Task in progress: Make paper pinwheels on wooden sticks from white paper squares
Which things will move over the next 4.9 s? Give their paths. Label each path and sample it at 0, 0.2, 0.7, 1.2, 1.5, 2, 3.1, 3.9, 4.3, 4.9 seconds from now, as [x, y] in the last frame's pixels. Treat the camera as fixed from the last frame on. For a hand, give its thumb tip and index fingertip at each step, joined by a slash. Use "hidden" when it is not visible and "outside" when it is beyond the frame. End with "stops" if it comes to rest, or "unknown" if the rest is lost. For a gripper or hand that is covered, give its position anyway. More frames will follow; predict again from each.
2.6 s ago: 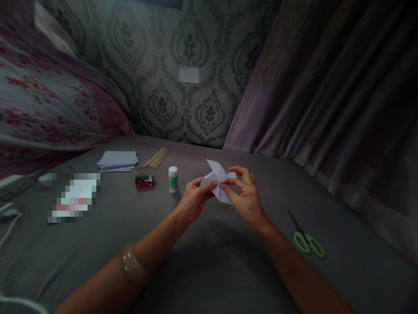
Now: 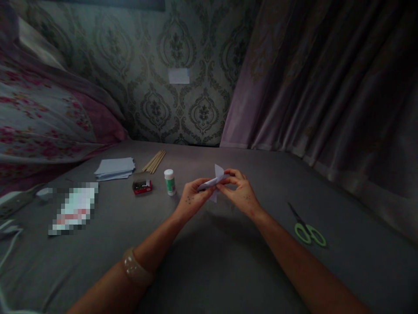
white paper pinwheel: [215, 182] [214, 183] [217, 189] [216, 195] [215, 196] [216, 197] [216, 197] [216, 198] [217, 197] [216, 192]
left hand: [218, 188]/[217, 184] [217, 189]/[216, 186] [218, 193]/[218, 190] [217, 196]/[216, 195] [217, 197]/[215, 195] [218, 198]/[216, 196] [218, 199]/[216, 197] [217, 199]/[216, 198] [218, 199]/[215, 198] [216, 193]/[215, 190]
right hand: [217, 185]/[218, 185] [217, 185]/[220, 181] [217, 190]/[215, 188] [215, 195]/[215, 192] [216, 196]/[215, 193] [215, 197]/[215, 195] [214, 197]/[215, 196] [214, 197]/[215, 196] [214, 197]/[215, 195] [217, 192]/[217, 190]

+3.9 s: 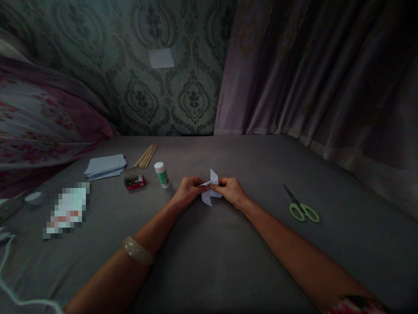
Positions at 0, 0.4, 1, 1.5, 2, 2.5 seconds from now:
white paper pinwheel: [210, 187] [211, 186] [209, 182] [208, 183] [216, 176] [215, 176]
left hand: [211, 188]/[210, 187] [211, 188]/[209, 187] [208, 182]/[208, 180] [209, 182]/[207, 181] [182, 162]/[184, 168] [142, 187]/[139, 168]
right hand: [208, 186]/[209, 185] [207, 186]/[209, 185] [210, 181]/[211, 179] [209, 186]/[208, 182] [216, 178]/[216, 175] [217, 178]/[217, 176]

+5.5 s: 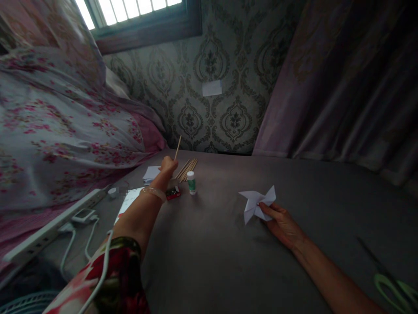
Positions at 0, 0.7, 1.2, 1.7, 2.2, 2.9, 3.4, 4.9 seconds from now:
white paper pinwheel: [257, 204] [264, 201] [275, 198] [277, 174] [290, 193] [285, 195] [281, 195] [280, 196]
wooden stick: [177, 151] [214, 169] [226, 183] [240, 199] [256, 208] stops
left hand: [177, 161]/[176, 160] [217, 187]/[214, 180] [228, 201]/[228, 195] [240, 215]/[241, 208] [250, 226]/[251, 220] stops
right hand: [260, 203]/[258, 202] [267, 204]/[265, 201] [279, 201]/[277, 199] [275, 170]/[274, 175] [282, 179]/[281, 189] [283, 185]/[281, 192] [271, 178]/[277, 195] [271, 180]/[277, 195]

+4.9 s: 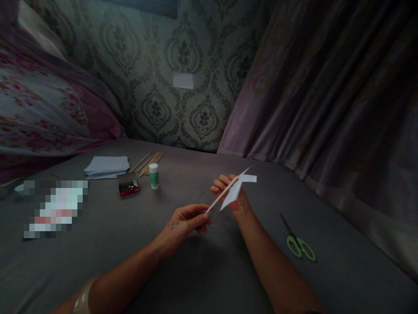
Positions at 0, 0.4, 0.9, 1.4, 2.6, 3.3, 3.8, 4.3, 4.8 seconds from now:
white paper pinwheel: [236, 187] [235, 186] [221, 169] [220, 173] [212, 177] [230, 177] [245, 193] [230, 179] [210, 181]
wooden stick: [217, 200] [217, 200] [203, 202] [202, 202] [202, 211] [211, 198] [223, 203] [211, 200] [206, 219]
left hand: [210, 215]/[212, 211] [210, 215]/[212, 211] [206, 209]/[207, 204] [206, 209]/[205, 204] [207, 213]/[206, 210] [208, 213]/[209, 208] [209, 222]/[215, 211] [207, 216]/[211, 207] [208, 216]/[209, 218]
right hand: [230, 173]/[234, 186] [235, 177]/[235, 185] [222, 171]/[224, 171] [222, 173]/[223, 172] [212, 175]/[213, 177] [226, 178]/[225, 177] [238, 180]/[239, 187] [229, 176]/[229, 175] [208, 179]/[210, 180]

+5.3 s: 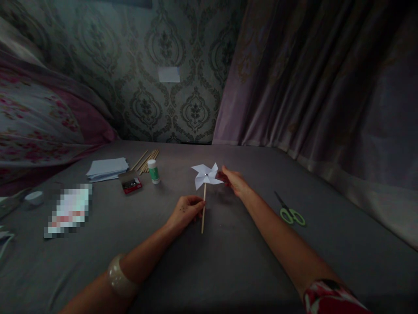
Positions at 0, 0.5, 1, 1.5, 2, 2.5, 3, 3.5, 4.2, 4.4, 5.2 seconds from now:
white paper pinwheel: [206, 175] [208, 188] [208, 188] [207, 188] [206, 187] [207, 186] [209, 186] stops
wooden stick: [204, 205] [207, 214] [209, 216] stops
left hand: [206, 202]/[208, 206] [207, 209]/[208, 216] [201, 187]/[199, 191] [200, 188]/[201, 185] [200, 190]/[200, 183] [201, 190]/[201, 187] [202, 190]/[202, 189] [206, 194]/[203, 186] [209, 196]/[205, 187] stops
right hand: [221, 167]/[217, 175] [218, 183]/[215, 184] [213, 189]/[210, 188] [209, 195]/[209, 188] [210, 193]/[208, 187] [209, 193]/[208, 189] [209, 192]/[208, 190] [215, 187]/[211, 182] [215, 187]/[209, 185] [219, 184]/[212, 181] [217, 187]/[214, 186]

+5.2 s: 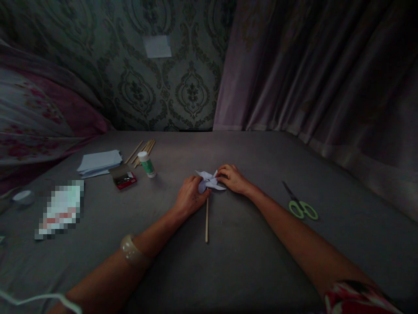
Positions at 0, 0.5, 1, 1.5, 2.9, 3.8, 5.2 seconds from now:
white paper pinwheel: [209, 181] [210, 181] [209, 182] [208, 181] [207, 181] [224, 135] [217, 134]
wooden stick: [207, 214] [207, 214] [207, 214] [207, 214] [206, 213] [217, 166] [208, 166]
left hand: [208, 190]/[204, 180] [209, 191]/[205, 180] [209, 191]/[206, 180] [209, 191]/[206, 180] [199, 184]/[199, 180] [214, 189]/[218, 187] [205, 182]/[207, 181]
right hand: [217, 179]/[214, 178] [217, 180]/[214, 180] [217, 182]/[215, 181] [214, 178]/[215, 181] [204, 204]/[210, 212] [214, 167]/[214, 170] [245, 150]/[232, 133]

